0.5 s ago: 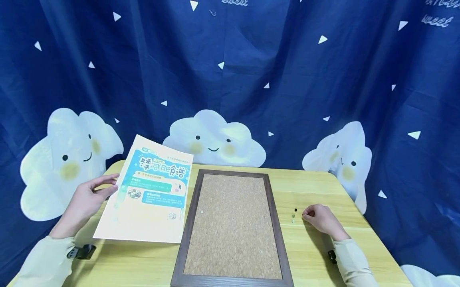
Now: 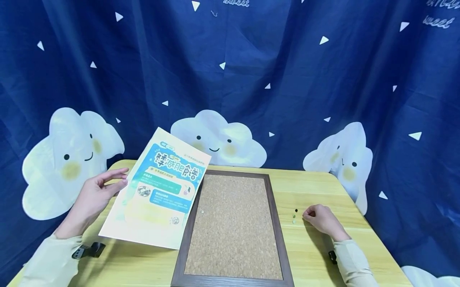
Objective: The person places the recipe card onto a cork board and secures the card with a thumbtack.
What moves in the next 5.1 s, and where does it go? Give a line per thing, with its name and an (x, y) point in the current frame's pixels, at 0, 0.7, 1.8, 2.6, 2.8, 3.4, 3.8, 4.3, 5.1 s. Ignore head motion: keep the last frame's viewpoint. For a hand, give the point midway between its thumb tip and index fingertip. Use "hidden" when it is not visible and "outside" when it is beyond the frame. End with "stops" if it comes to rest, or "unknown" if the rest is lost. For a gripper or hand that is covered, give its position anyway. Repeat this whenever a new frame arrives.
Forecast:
colorful printed recipe card: (160, 189) (163, 182) (210, 195) (236, 210) (237, 214) stops
left hand: (124, 176) (128, 172) (175, 187) (203, 202) (204, 206) (204, 211) (204, 209) (206, 219) (206, 231)

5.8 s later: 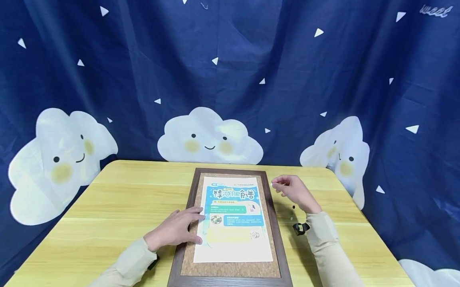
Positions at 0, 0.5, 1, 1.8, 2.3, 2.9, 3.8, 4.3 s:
white thumbtack: (272, 185) (254, 173) (234, 164) (215, 166) (210, 178) hidden hidden hidden
right hand: (272, 184) (254, 173) (233, 164) (215, 166) (209, 177) (212, 180) stops

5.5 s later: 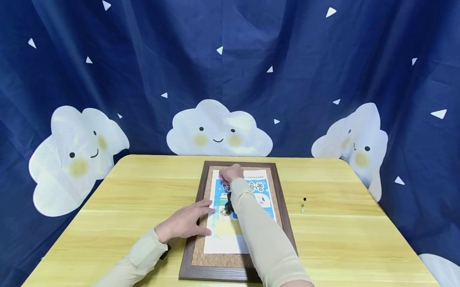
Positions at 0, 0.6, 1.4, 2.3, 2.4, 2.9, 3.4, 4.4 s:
black thumbtack: (305, 199) (305, 199) (305, 199) (305, 199) (304, 198) (302, 199) (281, 187) (264, 180)
right hand: (220, 177) (230, 173) (304, 190) (305, 196) (304, 195) (303, 201) (280, 185) (266, 180)

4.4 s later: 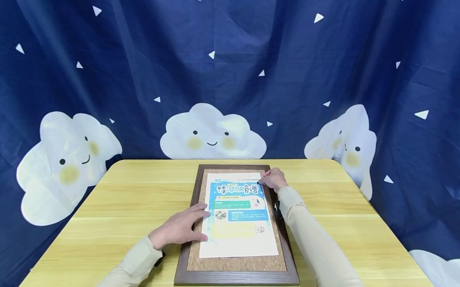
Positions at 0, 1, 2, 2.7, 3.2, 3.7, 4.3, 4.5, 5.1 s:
white thumbtack: hidden hidden hidden (296, 211) (294, 211) (269, 211) (215, 229) (210, 235) (207, 240)
right hand: (261, 181) (261, 181) (268, 186) (295, 213) (295, 213) (269, 213) (215, 232) (209, 238) (208, 243)

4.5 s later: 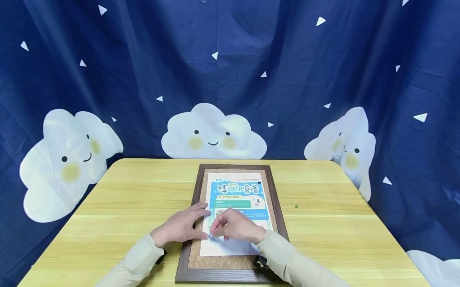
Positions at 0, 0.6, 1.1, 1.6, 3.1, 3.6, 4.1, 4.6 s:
green thumbtack: (296, 206) (296, 206) (296, 206) (296, 206) (294, 206) (278, 212) (261, 241) (262, 241)
right hand: (210, 236) (209, 241) (210, 241) (211, 241) (295, 208) (278, 214) (262, 243) (262, 243)

